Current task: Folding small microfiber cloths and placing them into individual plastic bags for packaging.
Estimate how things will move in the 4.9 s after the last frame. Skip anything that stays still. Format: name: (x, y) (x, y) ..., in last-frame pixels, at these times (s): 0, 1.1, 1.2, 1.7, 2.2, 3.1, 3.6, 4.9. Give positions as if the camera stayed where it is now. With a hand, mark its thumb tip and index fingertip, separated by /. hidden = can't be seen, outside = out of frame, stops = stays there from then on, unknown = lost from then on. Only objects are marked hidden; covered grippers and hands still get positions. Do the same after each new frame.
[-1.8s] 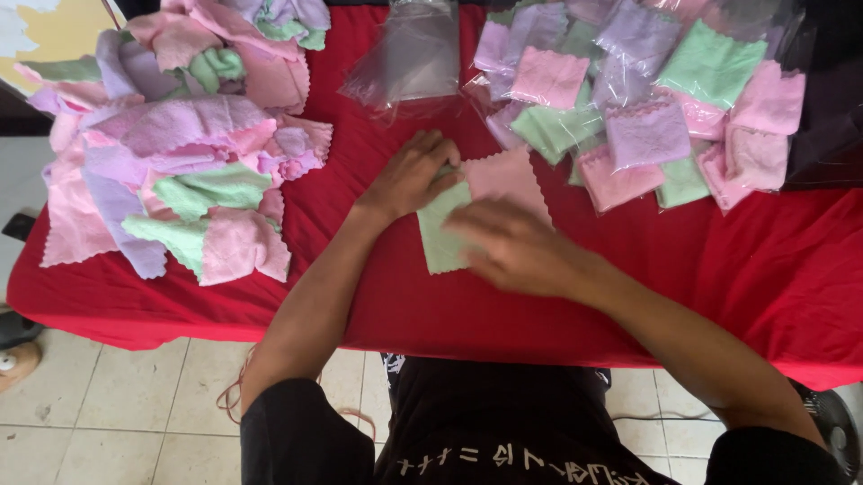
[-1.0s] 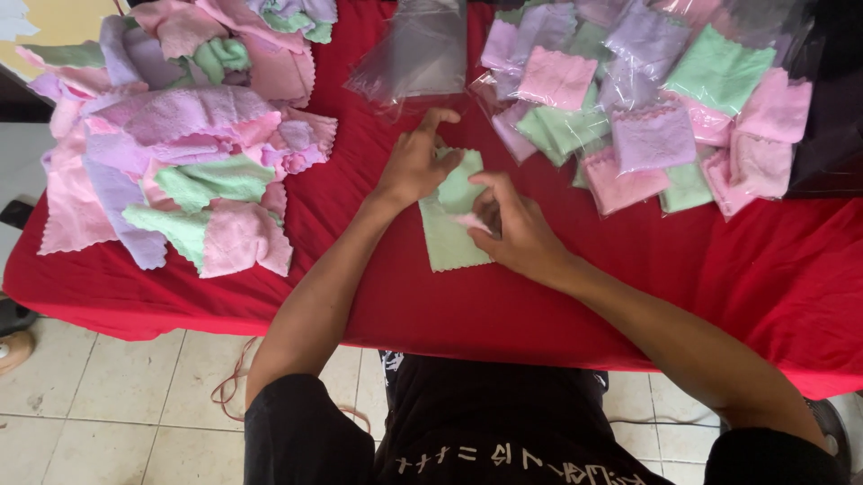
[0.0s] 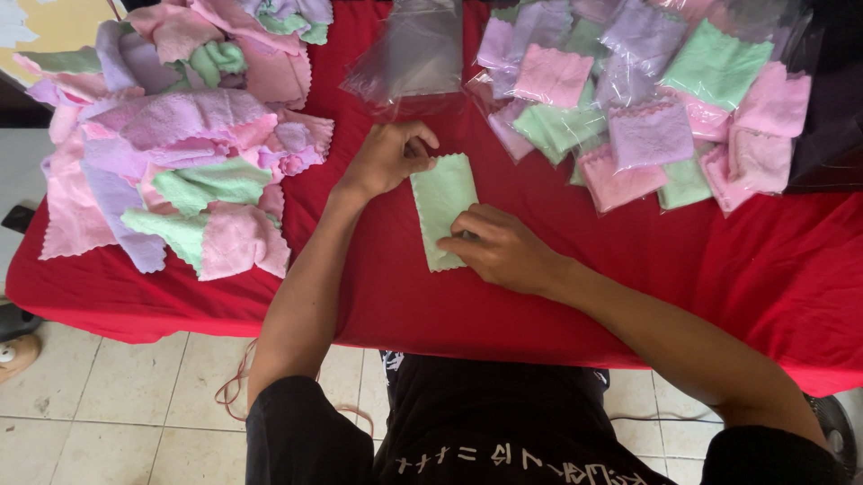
green and pink microfiber cloth: (446, 209) (452, 213) (450, 209) (453, 212) (458, 197) (483, 173) (488, 196) (485, 196)
left hand: (432, 165)/(440, 146) (455, 146)/(438, 142) (457, 158)/(433, 150) (461, 183)/(440, 162) (466, 166)/(450, 152) (472, 156)/(476, 136) (466, 190)/(481, 189) (473, 203)/(484, 166)
right hand: (453, 243)/(443, 248) (449, 310)/(412, 282) (459, 262)/(433, 241) (482, 202)/(480, 160) (470, 193)/(476, 157) (495, 159)/(488, 143) (508, 191)/(490, 188) (493, 210)/(484, 164)

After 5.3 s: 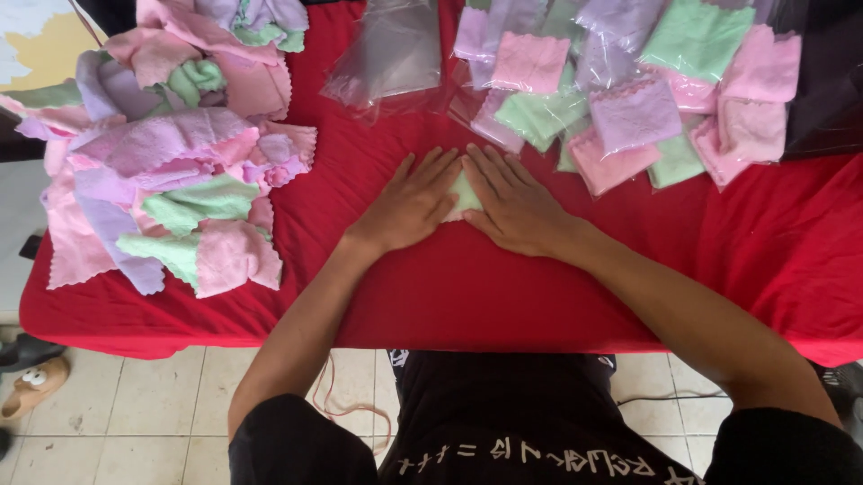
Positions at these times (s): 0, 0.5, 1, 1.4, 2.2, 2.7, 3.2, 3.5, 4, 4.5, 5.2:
clear plastic bag: hidden (377, 71) (374, 59) (504, 115) (476, 122) (489, 126) (475, 139) (469, 129) (451, 131) (435, 127) (420, 117)
left hand: (453, 197)/(466, 162) (399, 121)/(384, 95) (406, 108)/(388, 69) (496, 160)/(492, 128) (467, 125)/(455, 118) (483, 143)/(473, 142) (466, 134)/(458, 125) (458, 125)/(440, 99) (426, 114)/(433, 117) (419, 134)/(396, 58) (388, 98)/(431, 70)
right hand: (466, 215)/(462, 164) (465, 215)/(460, 166) (477, 180)/(476, 139) (542, 109)/(528, 112) (521, 141)/(506, 132) (489, 149)/(495, 123) (506, 138)/(513, 122) (515, 127)/(511, 118) (518, 145)/(473, 144) (482, 176)/(462, 121) (481, 177)/(436, 142)

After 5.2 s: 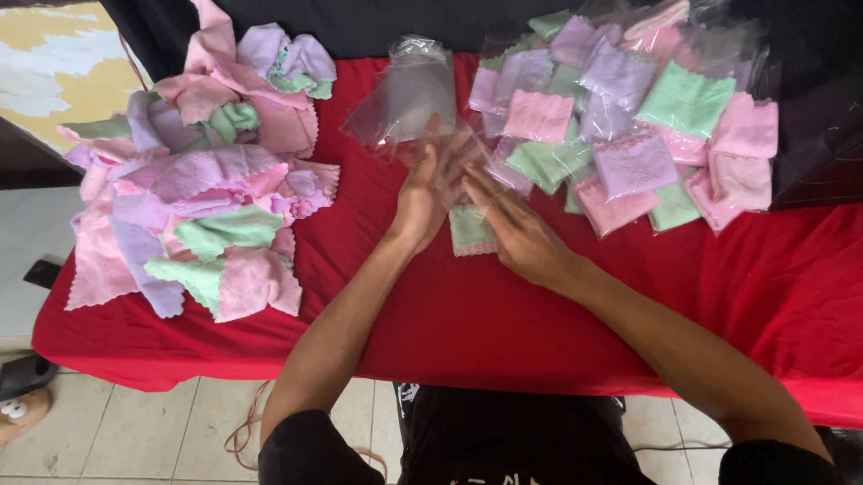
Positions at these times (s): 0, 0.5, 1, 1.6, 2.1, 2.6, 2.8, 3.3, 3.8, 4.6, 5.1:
green and pink microfiber cloth: (473, 229) (473, 229) (473, 229) (484, 234) (487, 218) (493, 195) (491, 195) (491, 195) (495, 190) (494, 202) (490, 201)
clear plastic bag: (448, 158) (446, 165) (425, 169) (415, 163) (419, 159) (433, 147) (438, 144) (443, 133) (440, 141) (460, 149) (458, 149)
left hand: (421, 140)/(458, 118) (433, 171)/(445, 124) (414, 142)/(418, 119) (391, 134)/(399, 110) (430, 150)/(404, 106) (444, 152)/(434, 131) (444, 155)/(445, 117) (453, 151)/(452, 121) (455, 147)/(448, 113) (484, 177)/(488, 135) (493, 195)/(485, 146)
right hand: (500, 214)/(462, 180) (494, 214)/(461, 175) (491, 219)/(464, 212) (487, 232)/(493, 216) (488, 210)/(497, 185) (524, 180)/(536, 161) (511, 186)/(529, 162) (506, 184)/(528, 161) (519, 176)/(537, 159) (505, 185)/(525, 156) (501, 181)/(519, 158)

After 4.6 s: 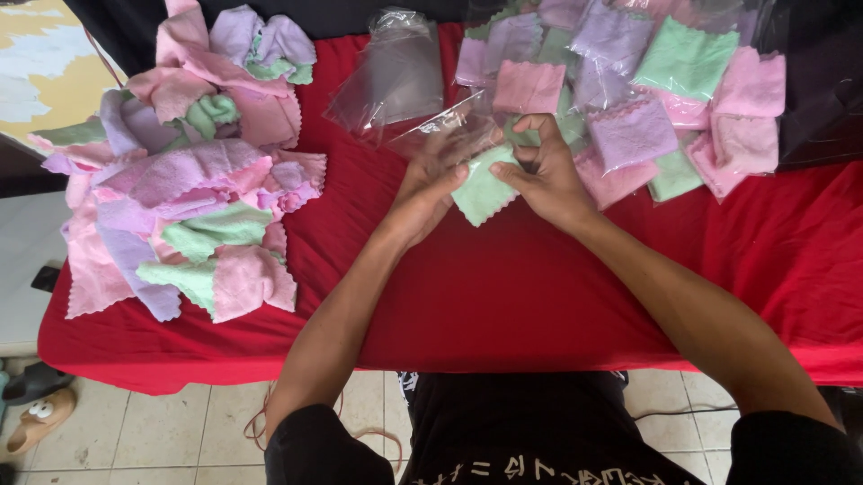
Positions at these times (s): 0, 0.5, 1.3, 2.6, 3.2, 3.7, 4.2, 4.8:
green and pink microfiber cloth: (484, 185) (480, 183) (468, 171) (434, 181) (437, 176) stops
clear plastic bag: (442, 132) (442, 131) (433, 118) (421, 147) (433, 146) (436, 149) (442, 162) (441, 167)
left hand: (469, 161)/(471, 115) (483, 177)/(472, 126) (466, 159)/(443, 103) (412, 131)/(446, 113) (407, 152)/(403, 122) (407, 128)/(446, 113) (410, 141)/(457, 121) (386, 137)/(445, 113)
right hand: (495, 165)/(515, 133) (491, 162)/(508, 136) (509, 156)/(509, 140) (442, 218)/(436, 163) (438, 211)/(433, 154) (439, 217)/(428, 157) (439, 225)/(422, 169) (443, 226)/(426, 170)

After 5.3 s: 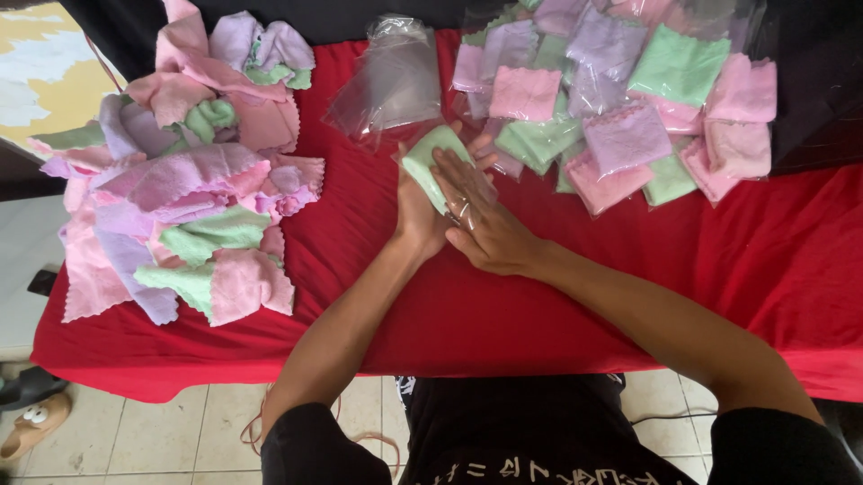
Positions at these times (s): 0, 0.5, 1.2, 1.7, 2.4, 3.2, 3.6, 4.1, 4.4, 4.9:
green and pink microfiber cloth: (434, 166) (435, 165) (435, 168) (448, 134) (546, 33) stops
clear plastic bag: (442, 171) (447, 173) (447, 174) (450, 104) (545, 25) stops
purple and pink microfiber cloth: (187, 171) (187, 171) (187, 171) (187, 171) (187, 171) (187, 171) (187, 171) (185, 182) (190, 187) (305, 168)
left hand: (405, 154)/(457, 124) (370, 129)/(438, 109) (424, 147)/(427, 141) (445, 153)/(432, 138) (454, 170)/(458, 165) (445, 181)/(444, 179) (241, 137)/(241, 132) (211, 157)/(217, 153) (232, 174)/(232, 165) (294, 130)/(284, 138)
right hand: (443, 227)/(427, 171) (453, 227)/(428, 176) (470, 227)/(436, 190) (480, 191)/(462, 154) (550, 44)/(569, 56) (476, 209)/(472, 200) (474, 209)/(472, 202) (473, 207)/(474, 203) (473, 207)/(474, 204) (477, 200)/(466, 186)

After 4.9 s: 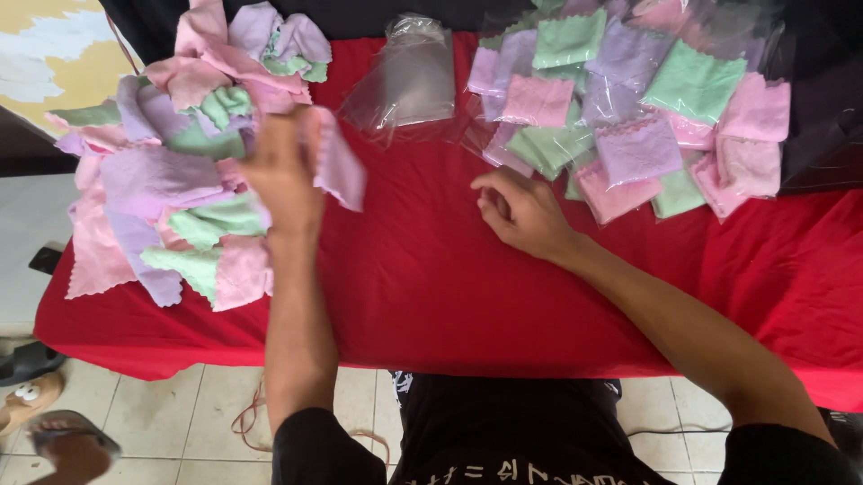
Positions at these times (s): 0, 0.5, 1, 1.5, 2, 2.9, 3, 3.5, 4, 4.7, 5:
purple and pink microfiber cloth: (321, 159) (465, 216) (481, 167) (467, 234) (459, 228) (478, 222) (479, 217) (481, 221) (482, 222) (485, 223) (485, 216)
left hand: (309, 122)/(298, 129) (478, 184)/(474, 173) (407, 161)/(418, 135) (391, 207)/(383, 215) (381, 206)/(373, 208) (446, 171)/(447, 184) (437, 154)/(440, 174) (448, 182)/(448, 179) (448, 186)/(444, 182) (461, 203)/(461, 196) (467, 228)/(464, 193)
right hand: (485, 202)/(475, 188) (492, 201)/(484, 170) (534, 138)/(527, 133) (511, 176)/(505, 175) (503, 168)/(498, 155) (452, 246)/(436, 245) (461, 248)/(449, 248) (483, 252)/(471, 248) (488, 251)/(476, 246) (448, 312)/(423, 264) (472, 260)/(436, 234)

